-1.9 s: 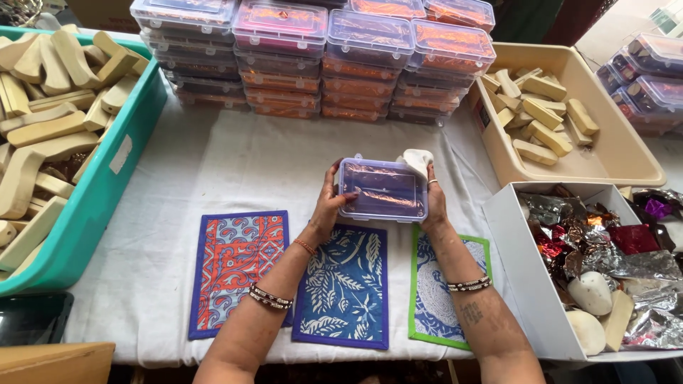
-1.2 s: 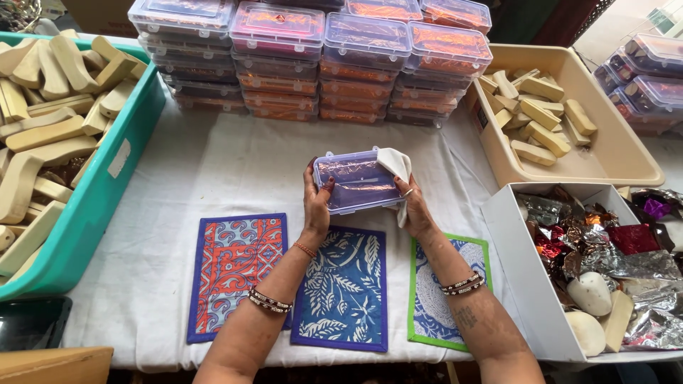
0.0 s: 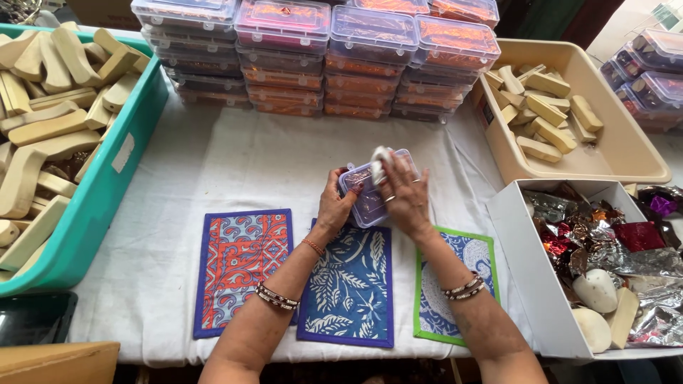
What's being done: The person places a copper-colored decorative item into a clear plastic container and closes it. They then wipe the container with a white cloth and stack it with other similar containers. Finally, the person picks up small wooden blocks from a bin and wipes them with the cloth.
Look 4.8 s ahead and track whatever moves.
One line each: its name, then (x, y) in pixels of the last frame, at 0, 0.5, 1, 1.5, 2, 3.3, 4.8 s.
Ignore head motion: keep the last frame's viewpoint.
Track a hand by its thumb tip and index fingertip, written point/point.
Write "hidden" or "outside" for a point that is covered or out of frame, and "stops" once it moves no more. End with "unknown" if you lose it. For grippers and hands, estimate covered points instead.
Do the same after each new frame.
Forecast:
clear plastic container with copper-colored item: (374, 189) (385, 202) (360, 177) (391, 196) (350, 160) (375, 177) (373, 170)
white wiping cloth: (381, 163) (403, 162) (404, 202) (415, 153) (391, 180) (359, 178) (444, 183)
left hand: (360, 184)/(351, 170) (355, 182)/(357, 175) (318, 166)/(322, 166) (376, 203)/(366, 176) (346, 175)/(322, 159) (350, 181)/(341, 170) (344, 173)/(336, 165)
right hand: (380, 184)/(381, 160) (423, 167)/(404, 160) (412, 172)/(396, 161) (436, 170)/(406, 170) (379, 185)/(380, 171) (365, 197)/(362, 175) (410, 172)/(416, 159)

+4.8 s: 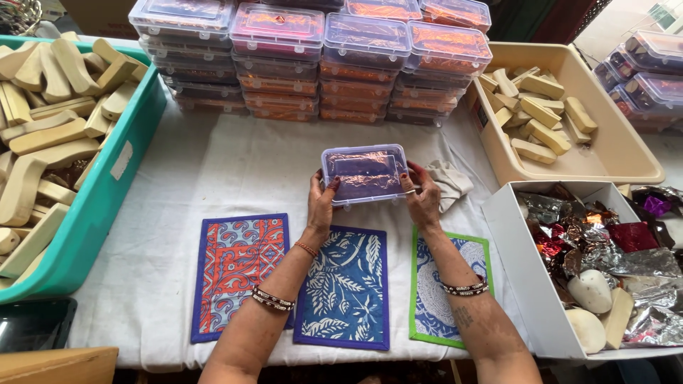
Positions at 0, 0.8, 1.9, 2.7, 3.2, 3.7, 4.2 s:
clear plastic container with copper-colored item: (365, 174) (407, 133) outside outside outside outside outside
left hand: (336, 177)/(328, 169) (350, 186)/(351, 176) (375, 205)/(376, 190) (376, 204)/(377, 196) stops
right hand: (402, 175)/(408, 161) (451, 153)/(447, 150) outside outside outside outside outside

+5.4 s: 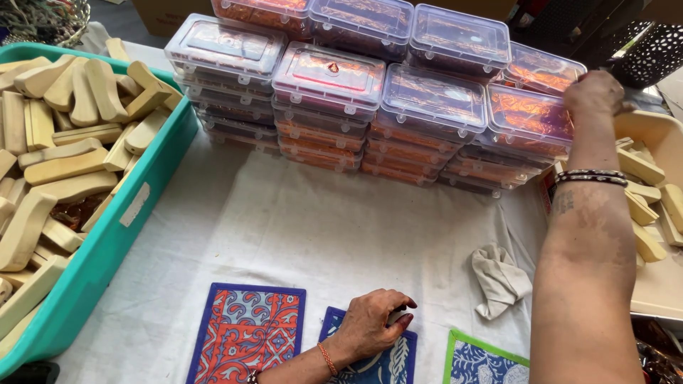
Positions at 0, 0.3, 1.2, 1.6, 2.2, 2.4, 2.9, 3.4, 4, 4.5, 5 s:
white wiping cloth: (501, 279) (501, 279) (501, 279) (501, 279) (501, 279) (501, 279) (501, 279) (501, 279) (501, 279) (407, 275) (386, 279)
left hand: (410, 319)/(412, 308) (408, 320)/(410, 309) (406, 322)/(409, 311) (408, 321)/(411, 312) (406, 317)/(408, 306) (402, 314)/(405, 305) (398, 307)/(404, 296) (399, 304)/(405, 294) (406, 312)/(411, 301) (404, 297)/(395, 259) (391, 284)/(382, 253)
right hand: (578, 94)/(582, 89) (504, 73)/(504, 65) (566, 75)/(581, 69) (580, 82)/(575, 95) outside outside outside outside (451, 275)/(477, 247) (421, 266)/(424, 253) (387, 280)/(386, 251)

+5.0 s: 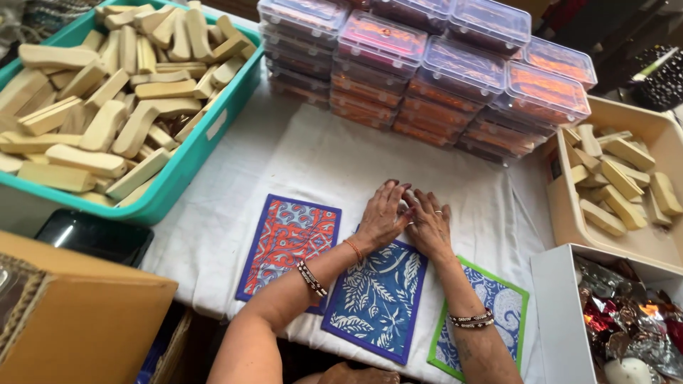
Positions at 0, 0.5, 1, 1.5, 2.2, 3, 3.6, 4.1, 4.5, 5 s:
curved wooden block: hidden hidden hidden hidden hidden hidden (310, 153) (312, 169) stops
small wooden block: hidden hidden hidden hidden hidden hidden (332, 173) (239, 101) (152, 101) (172, 91)
left hand: (411, 208)/(406, 183) (196, 76)/(160, 64) (80, 102)/(38, 108) (114, 112)/(59, 109) (134, 125)/(95, 110) (197, 98)/(179, 84) (336, 182)/(337, 163) (264, 104)/(244, 100) (155, 116)/(146, 99) (183, 110)/(160, 83)

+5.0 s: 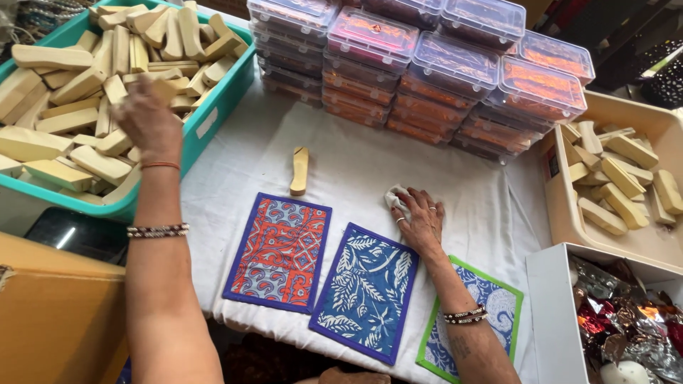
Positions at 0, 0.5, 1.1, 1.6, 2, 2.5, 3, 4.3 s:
white wiping cloth: (396, 197) (395, 196) (395, 197) (395, 197) (397, 198) (398, 198) (436, 198) (386, 198)
curved wooden block: (300, 171) (300, 171) (302, 164) (152, 75) (92, 129) (92, 129) (92, 129) hidden
small wooden block: (161, 91) (339, 165) (332, 168) (332, 168) (332, 168) (365, 162) (414, 196) (420, 195)
left hand: (172, 109)/(148, 82) (351, 163)/(339, 142) (307, 182)/(293, 150) (167, 88)/(104, 81) (293, 142)/(279, 123) (363, 186)/(361, 154) (406, 208)/(408, 185) (413, 205)/(409, 176)
right hand: (394, 210)/(398, 194) (395, 210)/(398, 193) (394, 211)/(398, 194) (395, 210)/(398, 194) (395, 211)/(399, 195) (397, 210)/(401, 193) (445, 197)/(448, 189) (397, 203)/(400, 187)

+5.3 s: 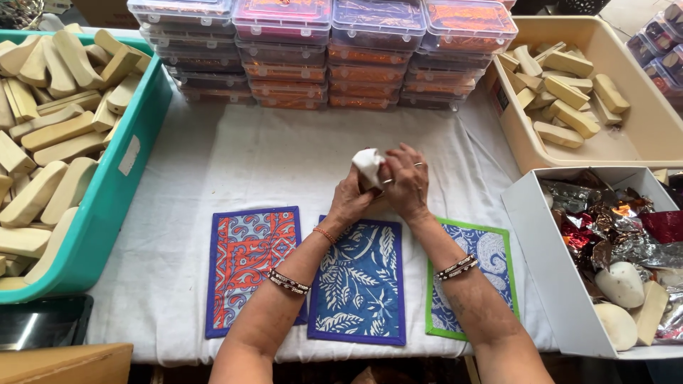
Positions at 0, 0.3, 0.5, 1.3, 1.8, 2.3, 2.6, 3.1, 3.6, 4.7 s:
white wiping cloth: (368, 165) (423, 158) (389, 149) (402, 178) (393, 201) (399, 182) (405, 168) (390, 168) (402, 174) (402, 162)
small wooden block: (382, 172) (384, 172) (373, 175) (361, 164) (353, 176) stops
small grooved wooden block: (377, 202) (377, 202) (377, 202) (377, 202) (378, 202) (387, 180) (390, 184) (381, 186) (368, 172) (377, 187)
left hand: (380, 189)/(365, 154) (379, 180)/(376, 161) (365, 170)/(372, 172) (359, 169)/(360, 160) (382, 211)/(370, 192) (388, 191)/(377, 175) (390, 196)/(385, 175) (378, 202)/(381, 170) (368, 186)/(363, 164) (375, 179)/(373, 174)
right hand: (381, 166)/(383, 161) (432, 149)/(432, 148) (400, 167)/(400, 156) (408, 157)/(408, 151) (389, 166)/(394, 169) (417, 158)/(416, 167) (422, 152)/(414, 164) (393, 166)/(399, 169) (399, 166)/(403, 161) (408, 160)/(411, 162)

